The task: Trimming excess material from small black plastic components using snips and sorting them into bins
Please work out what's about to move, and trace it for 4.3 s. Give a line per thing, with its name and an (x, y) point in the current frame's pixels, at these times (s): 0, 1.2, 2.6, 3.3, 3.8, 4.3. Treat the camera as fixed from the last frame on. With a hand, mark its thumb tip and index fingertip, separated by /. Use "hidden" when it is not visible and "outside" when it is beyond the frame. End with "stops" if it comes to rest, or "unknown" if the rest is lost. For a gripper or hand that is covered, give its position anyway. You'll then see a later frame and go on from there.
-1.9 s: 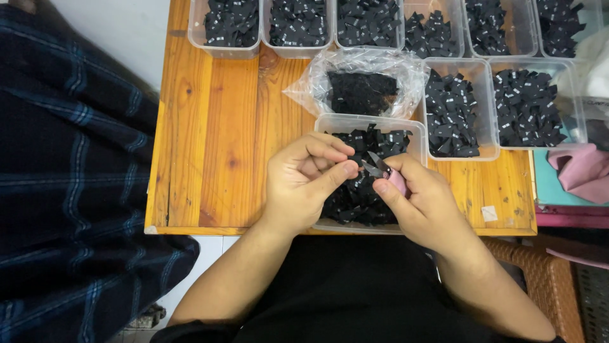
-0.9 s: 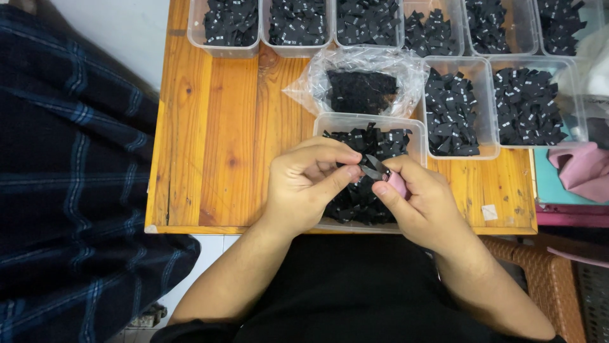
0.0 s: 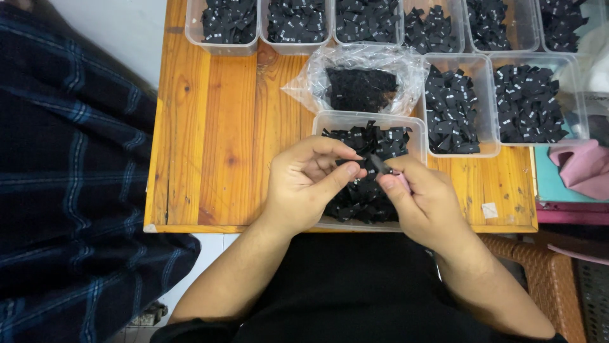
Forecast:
pink-handled thread snips: (391, 172) (390, 168) (375, 106) (375, 106) (379, 105) (397, 96)
small black piece: (366, 164) (367, 146) (353, 80) (352, 80) (349, 82) (337, 87)
left hand: (355, 166)/(353, 152) (359, 146)/(367, 136) (347, 82)/(349, 77) (347, 81)/(350, 78) (343, 84)/(345, 76) (336, 91)/(338, 73)
right hand: (387, 171)/(380, 174) (386, 171)/(375, 174) (377, 106)/(366, 114) (378, 105)/(367, 116) (380, 107)/(367, 110) (403, 98)/(375, 106)

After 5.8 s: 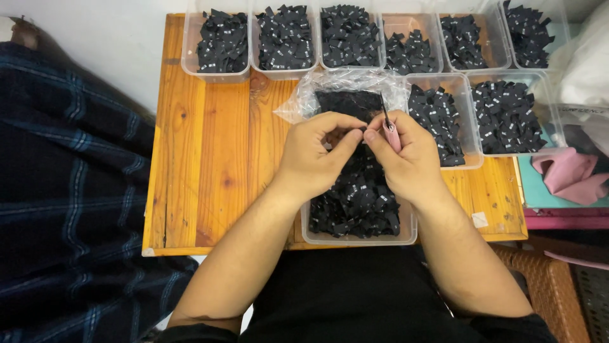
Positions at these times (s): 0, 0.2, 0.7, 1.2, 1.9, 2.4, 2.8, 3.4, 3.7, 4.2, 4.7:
pink-handled thread snips: (389, 126) (389, 126) (378, 125) (365, 133) (366, 134) (367, 135) (366, 134) (368, 133) (366, 134) stops
small black piece: (364, 129) (362, 131) (351, 121) (341, 122) (346, 124) (348, 123) (346, 122) (339, 118) (341, 120) (346, 125) (348, 127)
left hand: (359, 131)/(363, 124) (355, 131)/(361, 125) (342, 118)/(347, 117) (332, 115)/(340, 117) (341, 120)/(347, 123) (345, 120)/(351, 126) (347, 121)/(352, 127) (329, 112)/(338, 116) (334, 116)/(340, 122) (343, 121)/(348, 127) (342, 123)/(348, 129)
right hand: (370, 128)/(370, 129) (371, 129)/(369, 129) (380, 128)/(360, 132) (362, 134)/(350, 128) (363, 136)/(352, 131) (362, 135)/(352, 131) (363, 136)/(353, 133) (365, 136)/(358, 132) (365, 139)/(356, 135) stops

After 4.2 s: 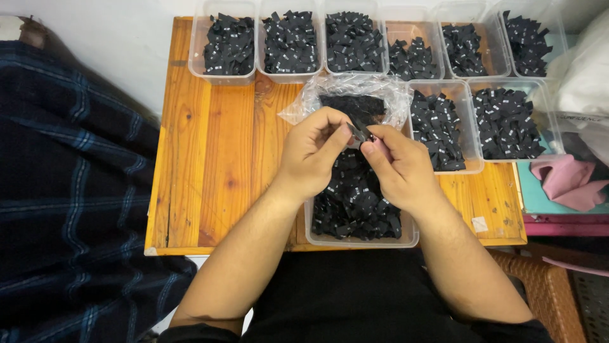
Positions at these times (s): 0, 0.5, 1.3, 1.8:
pink-handled thread snips: (369, 139) (368, 140) (387, 141) (390, 141)
small black piece: (352, 128) (354, 130) (365, 133) (370, 139)
left hand: (350, 124)/(354, 130) (349, 126)/(354, 132) (365, 137)/(369, 123) (366, 142)/(372, 135)
right hand: (367, 143)/(360, 139) (369, 141)/(358, 141) (368, 141)/(370, 135) (372, 144)/(376, 140)

